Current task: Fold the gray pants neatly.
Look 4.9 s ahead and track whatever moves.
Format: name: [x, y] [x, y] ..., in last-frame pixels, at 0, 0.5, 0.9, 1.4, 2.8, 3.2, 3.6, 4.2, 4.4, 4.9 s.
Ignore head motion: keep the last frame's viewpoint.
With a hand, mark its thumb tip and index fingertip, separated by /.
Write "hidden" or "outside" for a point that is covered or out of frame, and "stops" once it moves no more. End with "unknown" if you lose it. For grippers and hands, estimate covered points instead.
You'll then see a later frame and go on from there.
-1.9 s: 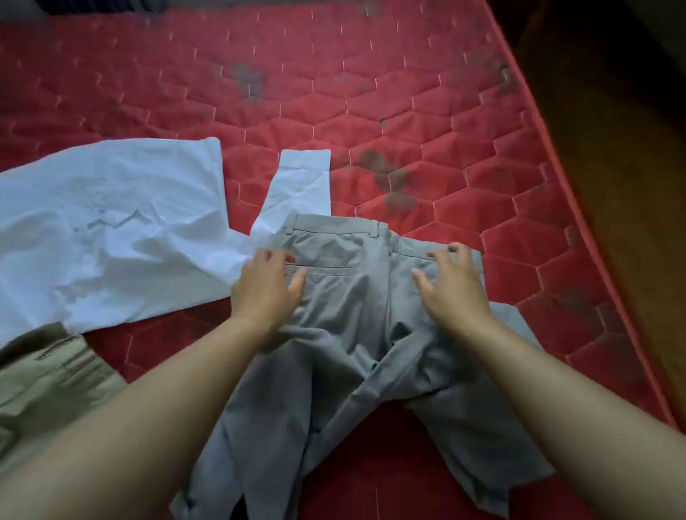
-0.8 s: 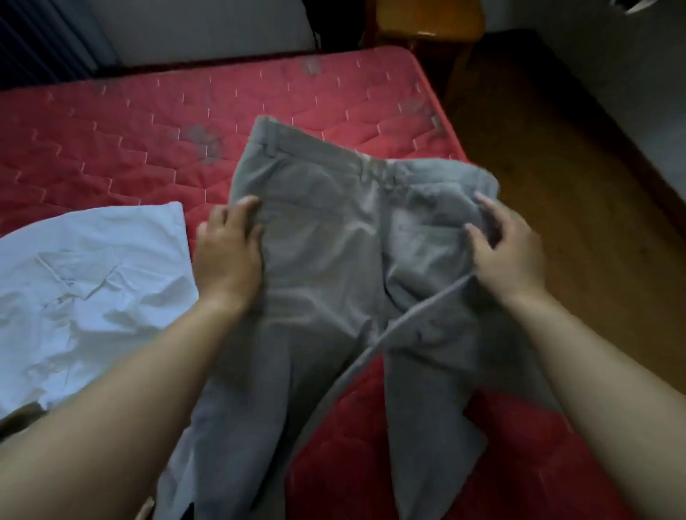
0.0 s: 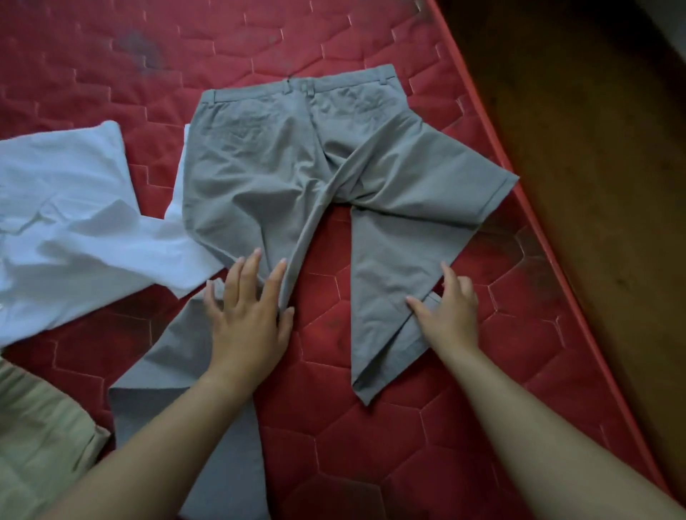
gray pants: [316, 198] [325, 196] [327, 230] [363, 221] [358, 299] [353, 302] [368, 334] [352, 298] [352, 298] [358, 290]
left hand: [287, 317]/[279, 268] [313, 216]/[326, 202] [288, 240]/[292, 221] [392, 150]/[388, 167] outside [443, 462]/[445, 418] outside/[459, 481] [333, 435]/[334, 396] [211, 444]/[198, 413] [148, 449]/[94, 418]
right hand: [407, 294]/[445, 261] [473, 148]/[522, 123] [455, 309]/[469, 286] [532, 178]/[529, 175] outside [496, 480]/[525, 450] outside [366, 450]/[389, 406] [286, 451]/[309, 399] [268, 434]/[289, 385]

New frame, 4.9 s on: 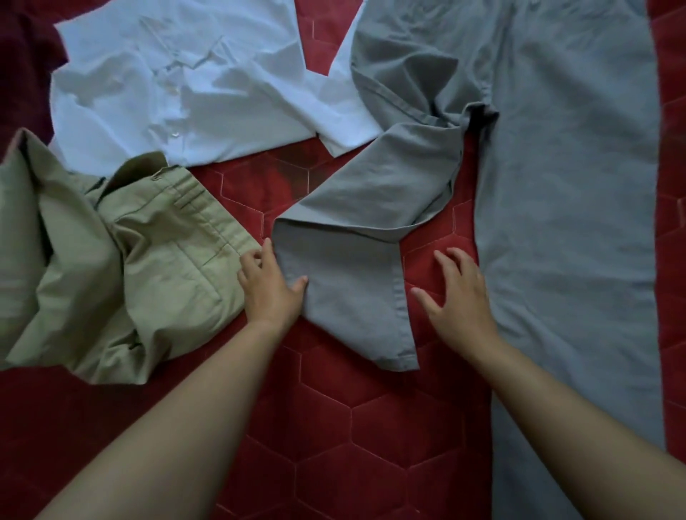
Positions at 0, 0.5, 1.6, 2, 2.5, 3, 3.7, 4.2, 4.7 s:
gray pants: [514, 182] [514, 179] [514, 193] [462, 181] [463, 174] [463, 174] [463, 174] [453, 194] [375, 200]
left hand: [303, 276]/[261, 238] [284, 264]/[267, 229] [345, 246]/[347, 241] [261, 335]/[257, 333] [351, 228]/[342, 199] [416, 178]/[418, 140] [548, 234]/[543, 202] [645, 244]/[627, 242] [320, 135]/[332, 143]
right hand: [415, 287]/[439, 251] [411, 226]/[414, 225] [411, 273]/[438, 225] [353, 306]/[358, 267] [422, 224]/[436, 187] [465, 171]/[480, 131] [635, 319]/[668, 291] [678, 358]/outside [549, 164]/[573, 133]

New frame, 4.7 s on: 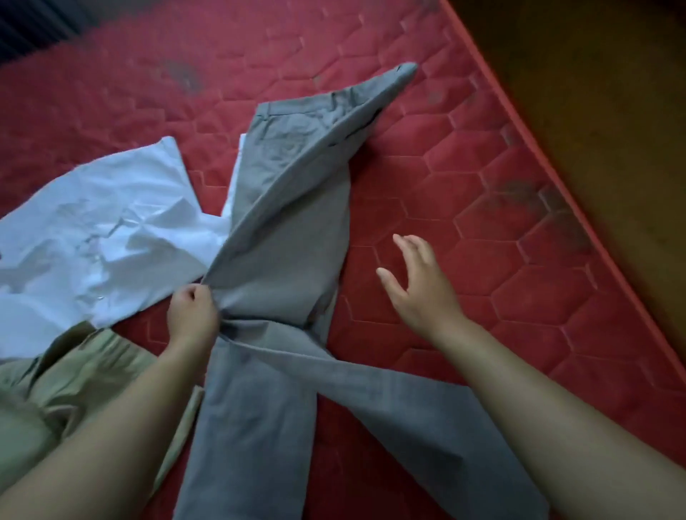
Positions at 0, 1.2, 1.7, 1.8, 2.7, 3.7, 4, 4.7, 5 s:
gray pants: [289, 300] [307, 270] [349, 271] [354, 277] [358, 312] [295, 365] [310, 370] [362, 419] [381, 432]
left hand: [201, 289]/[213, 291] [260, 234]/[245, 219] [321, 272]/[298, 242] [331, 316]/[311, 289] [339, 379]/[335, 375] [221, 458]/[217, 440] [264, 441]/[247, 405] outside/[320, 495] outside/[328, 492]
right hand: [380, 267]/[395, 234] [340, 219]/[354, 191] [410, 286]/[426, 262] [431, 316]/[440, 297] [512, 396]/[506, 397] outside [315, 466]/[348, 437] outside outside

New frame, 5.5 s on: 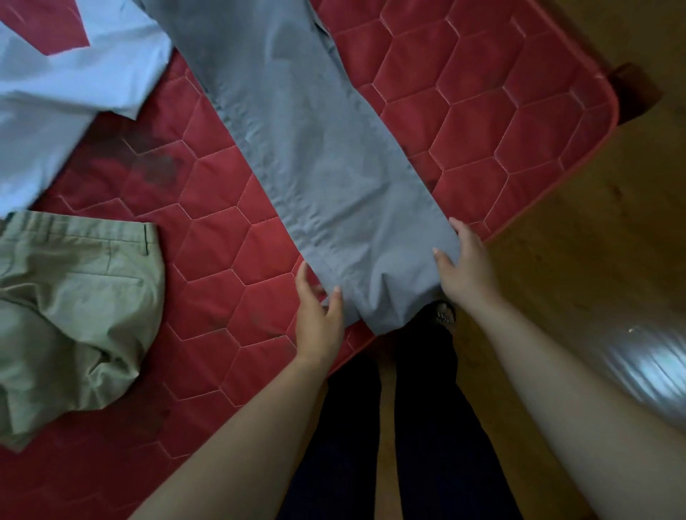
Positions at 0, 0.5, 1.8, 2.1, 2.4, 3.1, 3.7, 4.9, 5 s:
gray pants: [316, 150] [332, 173] [305, 125] [285, 101] [270, 67] [276, 65] outside outside outside
left hand: [339, 286]/[305, 258] [363, 297]/[335, 272] [287, 183]/[263, 169] [244, 112]/[219, 101] [214, 65]/[190, 41] [273, 119]/[225, 86] outside outside/[181, 11] outside
right hand: [435, 246]/[449, 216] [422, 260]/[434, 215] [365, 143]/[371, 107] [316, 41]/[318, 31] [298, 14]/[305, 13] [346, 105]/[355, 44] outside outside outside

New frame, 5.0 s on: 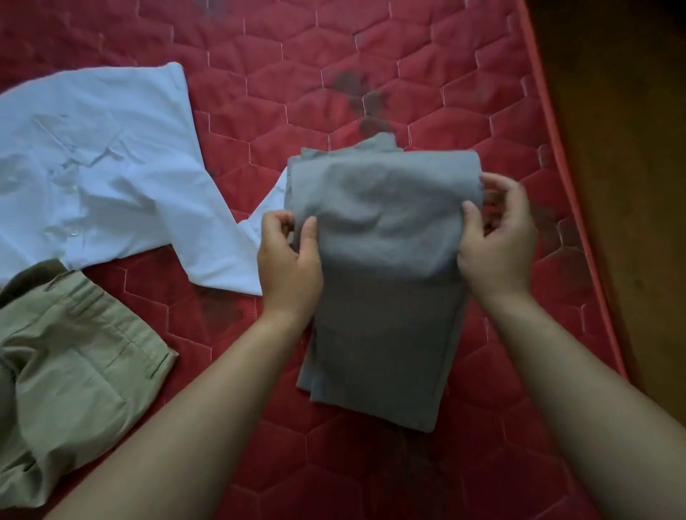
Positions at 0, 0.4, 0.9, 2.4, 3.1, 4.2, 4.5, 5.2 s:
gray pants: [386, 273] [361, 251] [360, 246] [397, 328] [363, 239] [367, 244] [366, 243] [385, 318]
left hand: [308, 216]/[298, 222] [318, 234]/[305, 208] [321, 239]/[297, 207] [275, 204]/[265, 194] [341, 281]/[315, 256] [348, 247]/[344, 215] [339, 352]/[340, 319] [347, 339]/[335, 339]
right hand: [468, 201]/[481, 174] [403, 216]/[420, 192] [397, 224]/[422, 193] [501, 216]/[520, 181] [405, 273]/[432, 238] [385, 256]/[389, 224] [386, 347]/[384, 317] [447, 334]/[454, 314]

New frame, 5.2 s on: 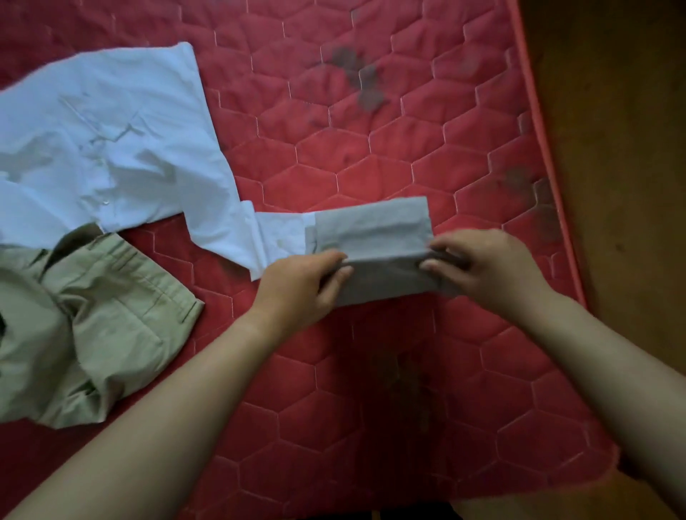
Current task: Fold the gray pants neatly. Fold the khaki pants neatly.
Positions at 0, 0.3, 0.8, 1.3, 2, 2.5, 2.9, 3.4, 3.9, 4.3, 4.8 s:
gray pants: [377, 252] [364, 246] [370, 249] [378, 256] [484, 303] [442, 302] stops
khaki pants: [80, 322] [80, 322] [80, 322] [80, 322] [80, 322] [80, 322] [124, 311] [140, 325] [251, 333] [256, 337] [264, 335]
left hand: [348, 266]/[338, 270] [332, 209]/[331, 189] [358, 244]/[357, 217] [353, 252]/[327, 226] [417, 306]/[411, 274] [196, 318]/[184, 290] [21, 313]/[5, 280] [57, 322]/[50, 291] [193, 309]/[201, 275] [240, 255]/[238, 236] [74, 334]/[81, 300]
right hand: [426, 262]/[432, 247] [376, 231]/[380, 201] [384, 227]/[385, 199] [399, 243]/[420, 209] [460, 297]/[493, 270] [237, 314]/[259, 284] [83, 279]/[113, 239] [138, 304]/[142, 292] [302, 308]/[310, 287] [283, 274]/[294, 263] [284, 242]/[294, 224]

